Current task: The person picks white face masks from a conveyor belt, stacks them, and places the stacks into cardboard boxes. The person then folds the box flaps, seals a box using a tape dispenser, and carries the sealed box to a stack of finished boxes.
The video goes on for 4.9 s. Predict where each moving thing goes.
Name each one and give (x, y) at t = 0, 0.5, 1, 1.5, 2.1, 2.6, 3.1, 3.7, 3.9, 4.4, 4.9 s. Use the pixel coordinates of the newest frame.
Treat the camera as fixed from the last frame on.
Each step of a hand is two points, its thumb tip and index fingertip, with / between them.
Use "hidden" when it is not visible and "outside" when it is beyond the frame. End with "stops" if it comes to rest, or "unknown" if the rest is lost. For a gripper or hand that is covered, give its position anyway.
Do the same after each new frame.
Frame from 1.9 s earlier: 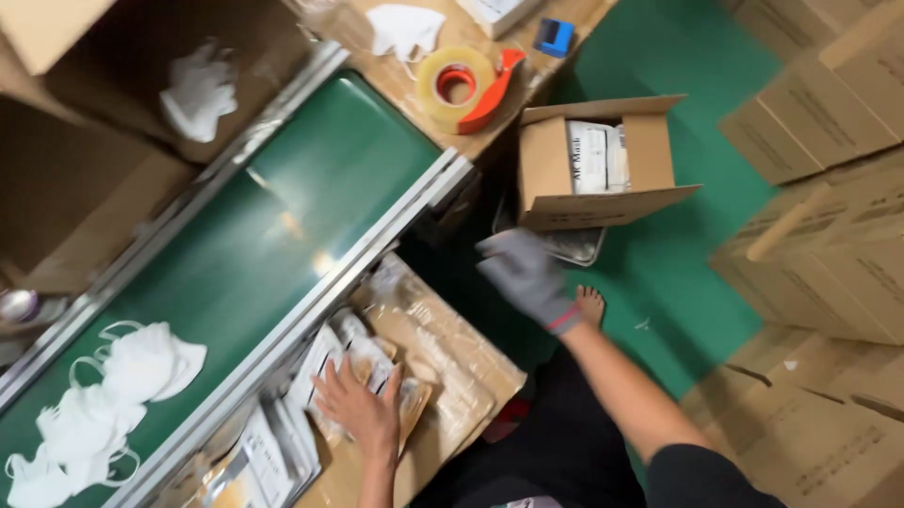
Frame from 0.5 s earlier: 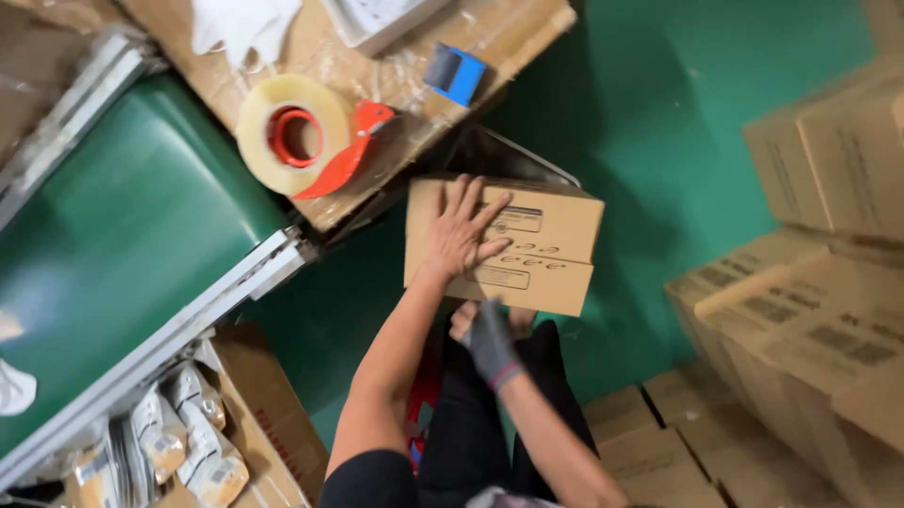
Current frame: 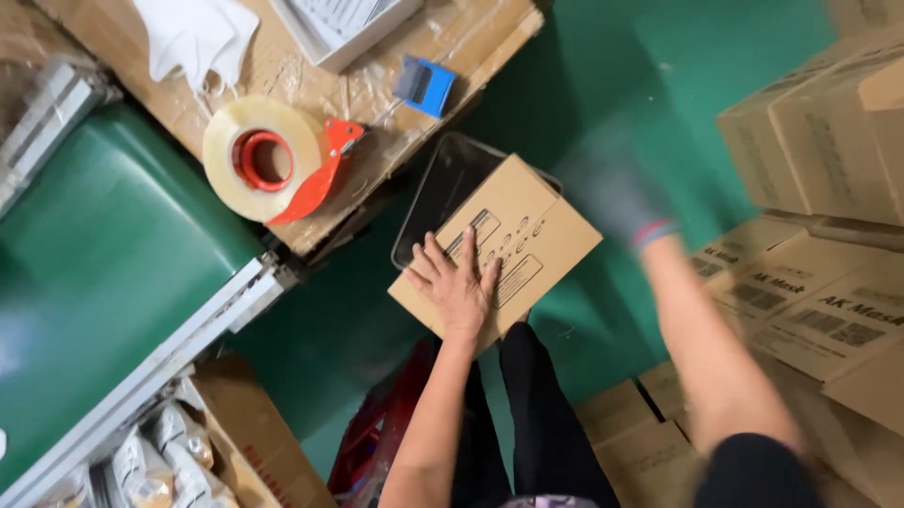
filled cardboard mask box: (497, 251) (493, 259) (498, 264) (513, 263) (490, 255) (484, 243) (496, 236) (522, 238) (514, 231) (519, 222) (514, 241)
orange tape dispenser: (275, 161) (275, 161) (285, 190) (504, 317) (507, 295) (536, 226) (541, 228) (497, 318) (394, 379) (421, 300) (400, 328)
left hand: (497, 261)/(467, 229) (494, 269)/(465, 236) (341, 232)/(299, 200) (483, 330)/(475, 321) (496, 315)/(473, 322) (520, 259)/(488, 271) (545, 253)/(507, 264) (537, 303)/(512, 293) (420, 367)/(401, 372) (434, 293)/(430, 286) (418, 283)/(412, 305)
right hand: (600, 201)/(592, 178) (512, 270)/(509, 239) (526, 261)/(519, 233) (548, 268)/(540, 247) (539, 251)/(533, 249) (541, 189)/(540, 199) (567, 141)/(561, 157) (466, 237)/(474, 229) (452, 243)/(459, 222) (460, 239)/(453, 217) (470, 185)/(470, 165)

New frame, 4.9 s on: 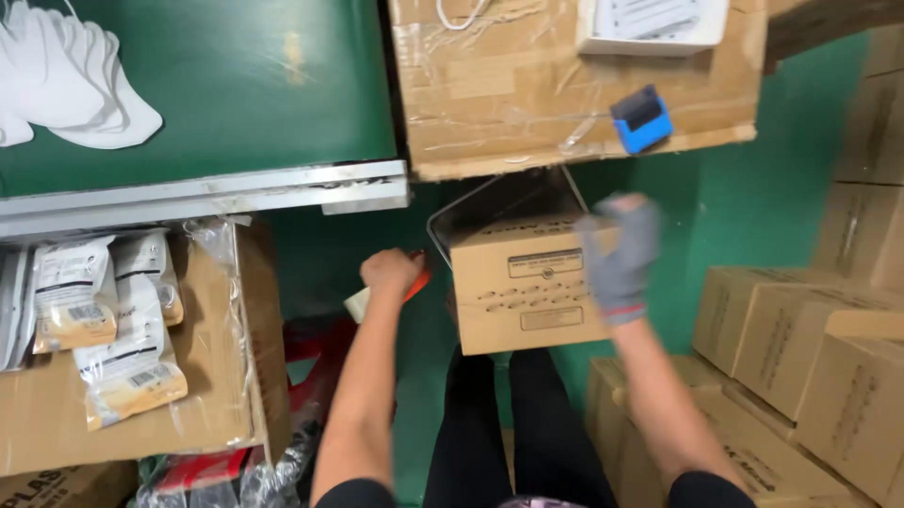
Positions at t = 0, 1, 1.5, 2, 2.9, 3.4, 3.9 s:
filled cardboard mask box: (534, 282) (534, 282) (599, 357) outside hidden hidden hidden
orange tape dispenser: (393, 286) (492, 90) (423, 18) stops
blue stamp: (641, 120) (702, 96) (674, 130) stops
left hand: (424, 253)/(400, 266) (513, 167)/(496, 102) (529, 363)/(493, 307) unknown
right hand: (581, 221)/(601, 206) (637, 113)/(709, 71) (698, 327)/(667, 307) outside outside outside outside

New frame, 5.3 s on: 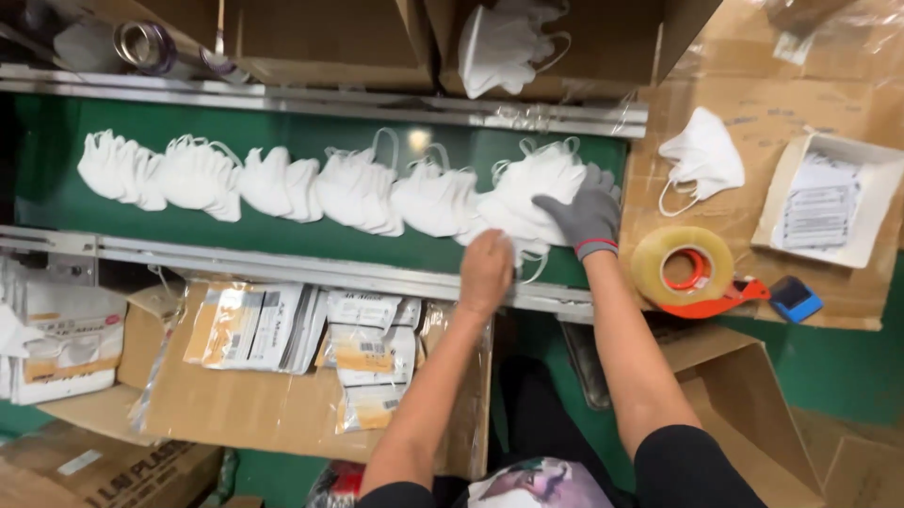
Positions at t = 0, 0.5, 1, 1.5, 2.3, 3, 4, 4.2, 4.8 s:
stack of white masks: (537, 195) (689, 195) (512, 200) (523, 203) (405, 230) (385, 278) (438, 295) (445, 291) (401, 264)
left hand: (508, 252)/(505, 235) (558, 257)/(554, 256) (439, 215)/(433, 205) (447, 200)/(426, 197) (413, 260)/(404, 212) (414, 279)/(414, 209) (436, 291)/(434, 231) (452, 298)/(455, 243) (422, 240)/(432, 229)
right hand: (532, 202)/(574, 174) (684, 224)/(686, 199) (519, 214)/(547, 176) (531, 209)/(535, 197) (410, 246)/(426, 195) (435, 279)/(447, 235) (489, 272)/(513, 236) (471, 274)/(505, 225) (534, 185)/(548, 160)

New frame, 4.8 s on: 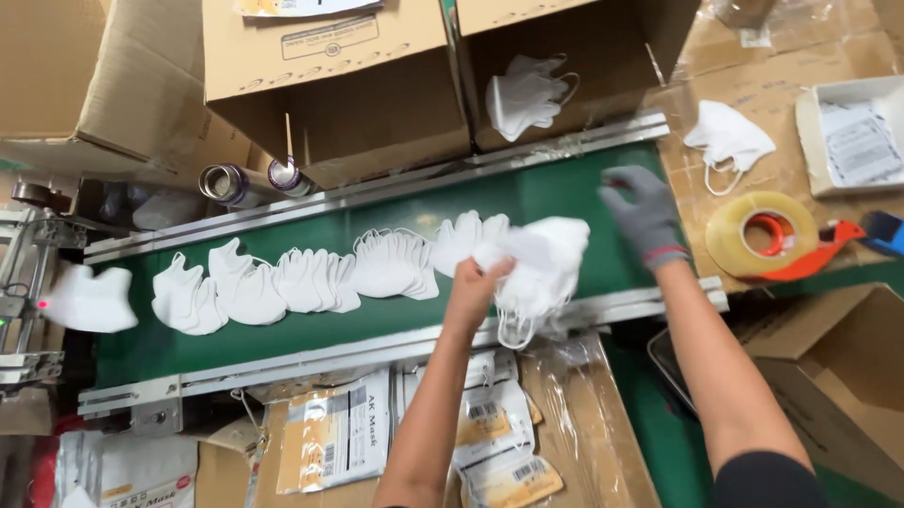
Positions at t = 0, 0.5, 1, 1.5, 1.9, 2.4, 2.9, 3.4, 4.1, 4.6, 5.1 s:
stack of white masks: (540, 271) (520, 301) (515, 355) (489, 427) (487, 327) (428, 392) (432, 480) (428, 487) (472, 416) (460, 417) (442, 424)
white and orange mask pouch: (333, 437) (333, 437) (333, 437) (333, 437) (333, 437) (336, 432) (327, 491) (327, 491) (343, 444) (350, 430) (376, 460)
left hand: (518, 271)/(520, 261) (493, 304)/(493, 288) (481, 374)/(483, 347) (487, 451)/(476, 423) (372, 407)/(366, 409) (387, 411)/(385, 402) (420, 477)/(396, 425) (445, 507)/(416, 463) (394, 412)/(396, 411) (399, 414)/(399, 408) (403, 455)/(401, 450)
right hand: (600, 196)/(607, 172) (523, 91)/(531, 89) (552, 321)/(544, 312) (490, 439)/(485, 392) (500, 366)/(509, 336) (457, 418)/(437, 398) (441, 498)/(426, 450) (431, 506)/(417, 451) (482, 421)/(482, 393) (473, 426)/(469, 399) (447, 427)/(454, 400)

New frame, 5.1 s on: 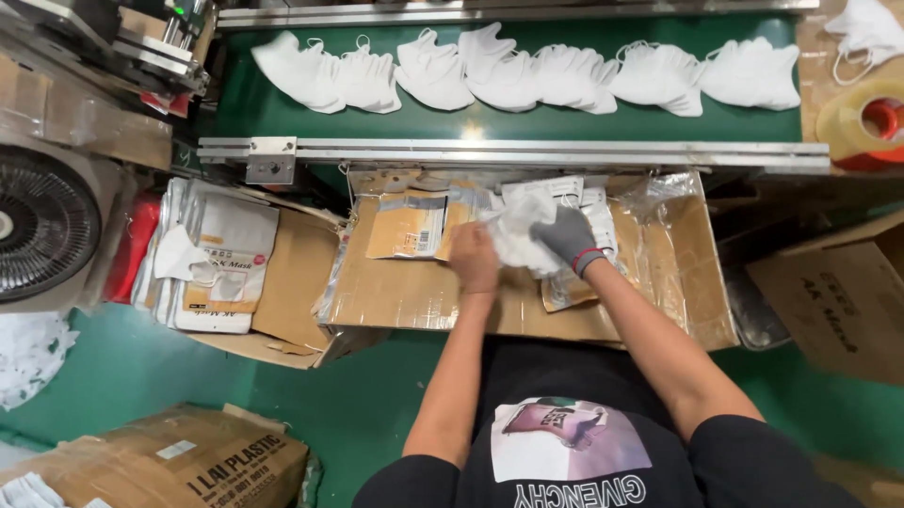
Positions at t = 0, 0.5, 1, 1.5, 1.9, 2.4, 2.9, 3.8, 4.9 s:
stack of white masks: (523, 229) (571, 207) (539, 225) (553, 170) hidden hidden hidden hidden hidden
stack of white masks: (749, 75) (749, 75) (749, 75) (749, 75) (749, 75) (749, 75) (871, 2) outside (719, 14)
white and orange mask pouch: (473, 219) (537, 149) (492, 197) (540, 169) (541, 230) (547, 221) (593, 195) stops
left hand: (490, 232)/(490, 226) (515, 203)/(501, 185) (525, 225)/(504, 199) (542, 215)/(545, 202) (529, 194)/(526, 186) (527, 176)/(520, 178) (818, 108)/(824, 74) (638, 36)/(655, 12) (639, 91)/(635, 68)
right hand: (530, 227)/(538, 215) (565, 214)/(573, 194) (532, 219)/(525, 207) (543, 196)/(549, 173) (565, 207)/(566, 199) (627, 245)/(631, 243) (834, 87)/(834, 58) (739, 79)/(740, 66) (679, 81)/(704, 71)

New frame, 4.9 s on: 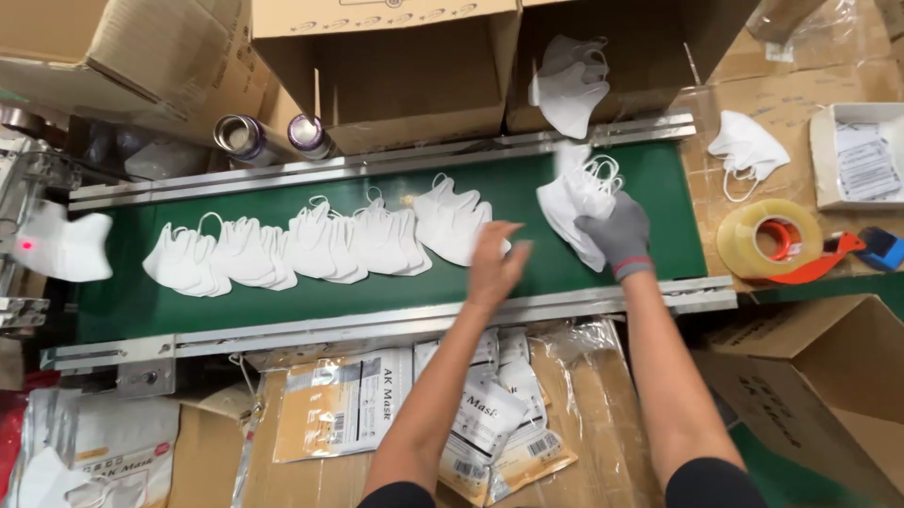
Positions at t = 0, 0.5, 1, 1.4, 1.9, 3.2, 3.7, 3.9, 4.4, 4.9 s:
stack of white masks: (582, 206) (601, 240) (601, 239) (581, 246) (632, 234) (427, 363) hidden hidden hidden hidden
white and orange mask pouch: (480, 435) (480, 435) (480, 435) (480, 435) (444, 434) (448, 501) (448, 501) (448, 501) (448, 501) hidden
white and orange mask pouch: (342, 406) (342, 406) (342, 406) (342, 406) (342, 406) (378, 404) (430, 333) (437, 397) (447, 387) (497, 406)
left hand: (530, 246)/(521, 223) (580, 265)/(571, 222) (583, 247)/(565, 227) (573, 276)/(565, 225) (467, 361)/(468, 356) (413, 380)/(411, 377) (448, 382)/(465, 371) (427, 396)/(414, 384) (424, 318)/(420, 322) (448, 337)/(432, 334)
right hand: (569, 219)/(590, 202) (628, 253)/(654, 206) (612, 262)/(632, 223) (585, 266)/(602, 220) (593, 277)/(599, 265) (431, 370)/(439, 347) (455, 341)/(454, 319) (456, 374)/(457, 365) (454, 361)/(454, 350) (606, 198)/(645, 188)

